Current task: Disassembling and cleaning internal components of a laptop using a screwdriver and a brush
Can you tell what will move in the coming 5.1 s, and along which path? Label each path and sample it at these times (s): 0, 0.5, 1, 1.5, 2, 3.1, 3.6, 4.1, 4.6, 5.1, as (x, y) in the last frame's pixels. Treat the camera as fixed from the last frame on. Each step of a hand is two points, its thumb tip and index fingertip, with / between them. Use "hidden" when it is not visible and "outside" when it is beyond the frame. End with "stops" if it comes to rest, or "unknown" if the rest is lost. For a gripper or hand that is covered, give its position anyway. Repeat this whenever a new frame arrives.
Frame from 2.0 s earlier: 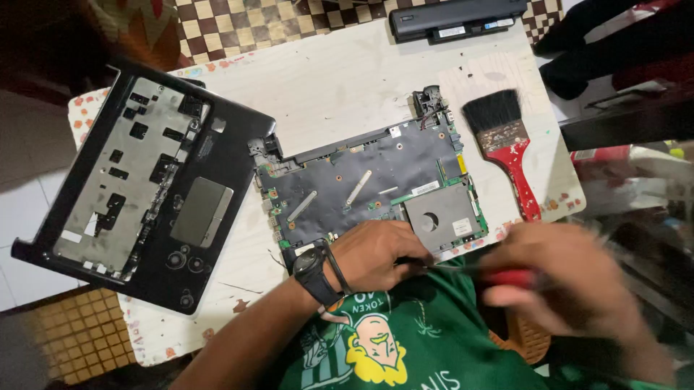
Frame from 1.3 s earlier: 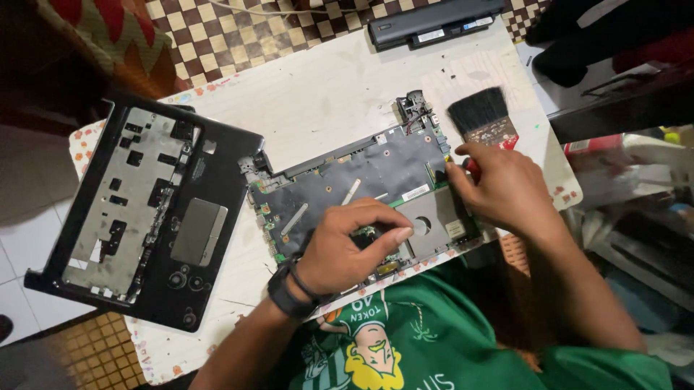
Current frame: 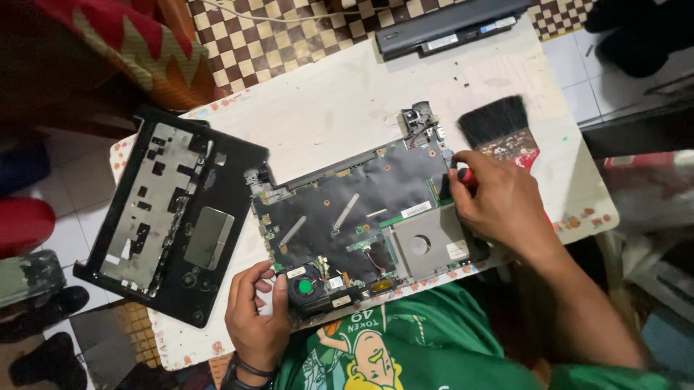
red-handled screwdriver: (465, 177) (470, 176) (472, 173) (485, 176) (483, 179) (474, 178) (483, 178) (475, 172) (485, 173) (494, 173)
thin metal hinge bracket: (175, 224) (175, 224) (175, 224) (175, 224) (175, 224) (175, 224) (175, 224) (181, 223) (187, 222) (193, 221)
left hand: (278, 279)/(270, 265) (278, 278)/(270, 265) (272, 279)/(269, 264) (271, 278)/(269, 264) (272, 277)/(269, 266) (278, 274)/(271, 266) (280, 275)/(272, 264) (274, 274)/(268, 264) (181, 275)/(166, 262) (171, 235)/(163, 229)
right hand: (454, 175)/(457, 160) (459, 173)/(459, 167) (458, 172)/(466, 172) (466, 173)/(473, 170) (461, 179)/(472, 176) (461, 176)/(456, 161) (471, 178)/(459, 142) (459, 178)/(450, 146) (481, 163)/(481, 137) (470, 169)/(471, 142)

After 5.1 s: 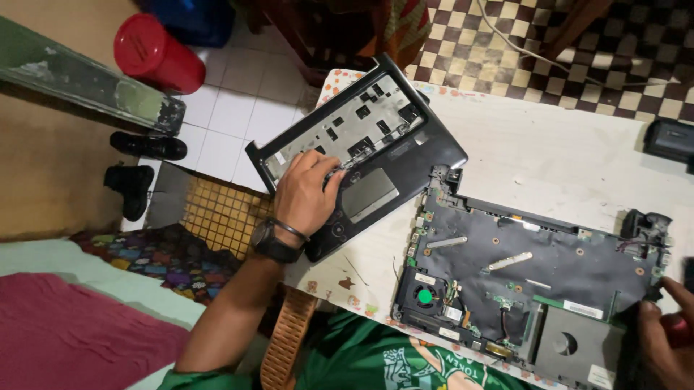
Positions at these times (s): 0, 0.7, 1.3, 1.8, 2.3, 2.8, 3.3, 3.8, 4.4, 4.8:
thin metal hinge bracket: (345, 167) (387, 219) (400, 246) (400, 243) (410, 240) (413, 235) (415, 234) stops
left hand: (341, 172)/(337, 163) (381, 248)/(373, 223) (404, 276)/(394, 260) (392, 263)/(392, 249) (404, 263)/(407, 241) (406, 257)/(406, 239) (409, 250)/(408, 230) (410, 249)/(408, 233) (410, 243)/(412, 227) (415, 246)/(414, 233)

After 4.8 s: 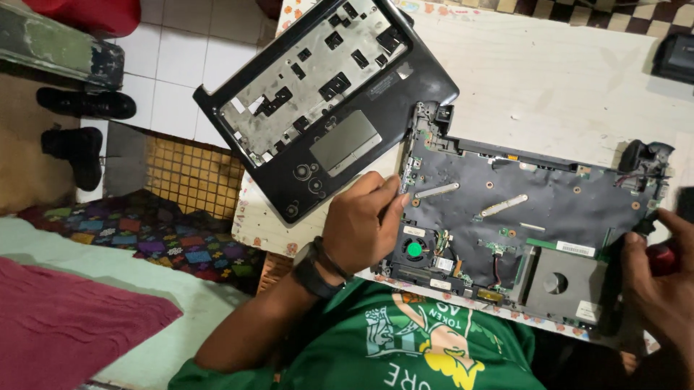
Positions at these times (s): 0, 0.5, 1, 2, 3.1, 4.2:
left hand: (405, 197)/(403, 182) (410, 203)/(401, 179) (411, 202)/(401, 178) (417, 205)/(415, 177) (369, 168)/(321, 116) (376, 154)/(322, 112)
right hand: (634, 236)/(657, 213) (635, 237)/(660, 212) (633, 240)/(650, 236) (634, 237)/(651, 237) (636, 239)/(649, 249) (634, 244)/(651, 265)

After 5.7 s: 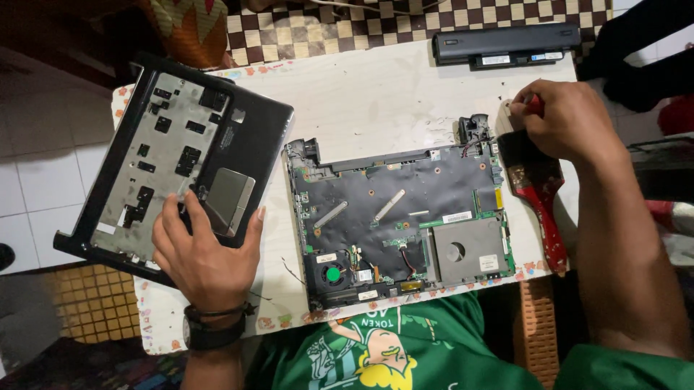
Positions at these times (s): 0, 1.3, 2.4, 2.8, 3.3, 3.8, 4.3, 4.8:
red-handled screwdriver: (534, 106) (542, 208) (441, 341) (533, 323) (506, 300) (489, 283) (479, 263) (475, 256)
tiny screw: (507, 104) hidden hidden hidden (375, 279) (383, 264) (380, 247) (381, 243)
left hand: (258, 209)/(189, 193) (287, 237)/(252, 208) (399, 338)/(402, 330) (368, 299)/(368, 296) (369, 279)/(368, 274) (377, 267)/(378, 259) (372, 252)/(374, 245) (373, 246)/(379, 241)
right hand: (516, 110)/(520, 108) (503, 211)/(500, 205) (422, 353)/(414, 336) (497, 321)/(462, 284) (540, 323)/(506, 281) (534, 300)/(495, 265) (515, 282)/(486, 242) (484, 278)/(468, 239)

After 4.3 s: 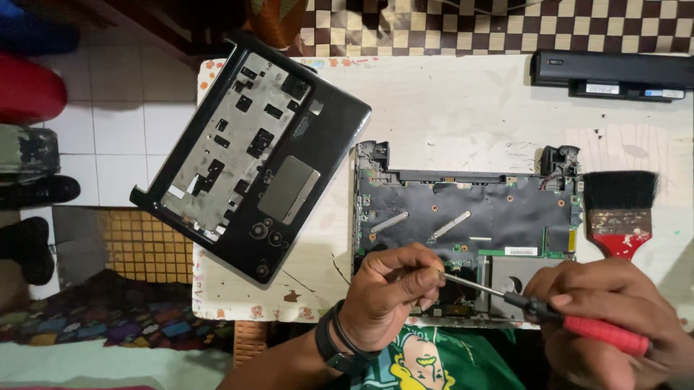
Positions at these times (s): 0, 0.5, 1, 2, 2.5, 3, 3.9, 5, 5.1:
red-handled screwdriver: (553, 317) (554, 313) (569, 296) (692, 237) outside outside (691, 234) (482, 138) (453, 131)
laptop base with exposed motherboard: (466, 244) (466, 244) (466, 244) (460, 246) (460, 246) (457, 223) stops
tiny screw: (442, 274) (448, 272) (465, 271) (546, 199) (581, 198) (587, 197) (555, 186) (401, 153) (396, 145)
left hand: (432, 277)/(436, 270) (437, 272)/(444, 269) (455, 272)/(462, 266) (448, 332)/(463, 271) (454, 326)/(461, 269) (452, 299)/(458, 246) (459, 307)/(462, 231) (362, 209)/(355, 190) (361, 209)/(354, 189)
right hand: (595, 350)/(564, 297) (563, 340)/(548, 292) (581, 310)/(562, 283) outside outside outside outside (473, 149)/(485, 131) (439, 135)/(449, 125)

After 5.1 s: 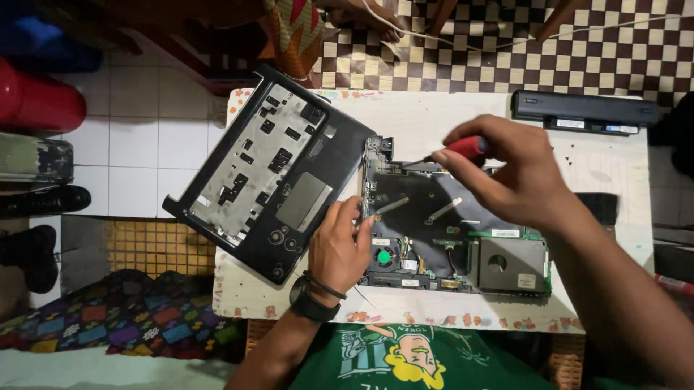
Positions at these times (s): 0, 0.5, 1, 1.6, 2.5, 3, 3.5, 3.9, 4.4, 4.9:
red-handled screwdriver: (447, 155) (412, 143) (400, 144) (403, 150) (387, 172) (371, 171) (369, 175) (364, 181) (369, 177) hidden
left hand: (369, 219)/(363, 201) (372, 220)/(360, 200) (370, 219)/(359, 200) (370, 220)/(359, 199) (367, 220)/(361, 198) (373, 183)/(373, 189) (373, 193)/(373, 179) (366, 192)/(377, 162) (381, 194)/(374, 146) (378, 194)/(369, 162)
right hand: (436, 158)/(444, 150) (401, 147)/(404, 139) (390, 154)/(394, 147) (390, 158)/(393, 148) (376, 184)/(383, 176) (375, 191)/(370, 168) (373, 193)/(368, 183) (370, 187)/(363, 175) (375, 194)/(353, 160) (362, 195)/(367, 178)

